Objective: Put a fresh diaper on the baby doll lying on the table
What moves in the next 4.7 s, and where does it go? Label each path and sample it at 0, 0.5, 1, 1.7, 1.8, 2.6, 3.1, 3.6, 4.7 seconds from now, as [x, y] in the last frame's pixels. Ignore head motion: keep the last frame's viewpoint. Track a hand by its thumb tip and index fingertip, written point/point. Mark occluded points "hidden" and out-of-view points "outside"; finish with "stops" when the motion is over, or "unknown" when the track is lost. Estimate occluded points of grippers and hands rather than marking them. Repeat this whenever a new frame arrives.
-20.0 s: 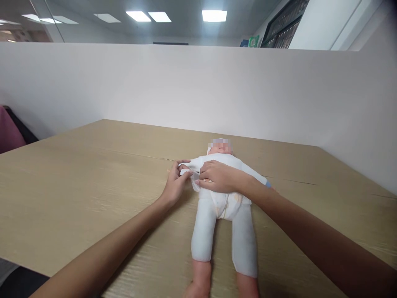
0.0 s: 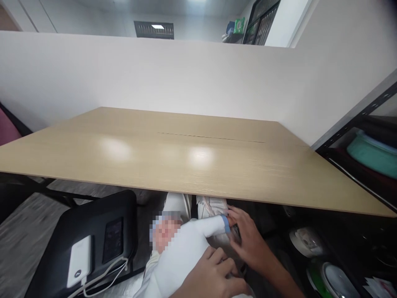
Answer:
baby doll in white outfit: [189, 265] [202, 274] [203, 266] [210, 196] [210, 192] [204, 155] [204, 148] [204, 145] [203, 144]
left hand: [244, 295]/[249, 287] [178, 284]/[181, 271] unknown
right hand: [231, 231]/[226, 211] [213, 228]/[206, 226] [238, 230]/[224, 217] [243, 182]/[243, 178] [240, 178]/[241, 175] [223, 145]/[224, 143] [222, 142]/[221, 136] [226, 143]/[227, 136] [235, 143]/[234, 140]

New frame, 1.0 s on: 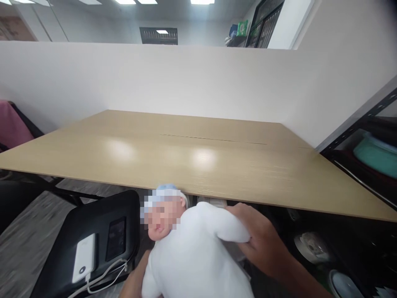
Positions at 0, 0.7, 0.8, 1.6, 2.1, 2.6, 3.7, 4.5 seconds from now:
baby doll in white outfit: [202, 265] [211, 197] [211, 193] [205, 156] [206, 149] [205, 146] stops
right hand: [236, 231]/[222, 217] [243, 183]/[243, 179] [241, 180]/[241, 177] [225, 146]/[225, 144] [223, 143]/[223, 138] [228, 144]/[229, 137] [236, 145]/[236, 142] [239, 145]/[238, 145]

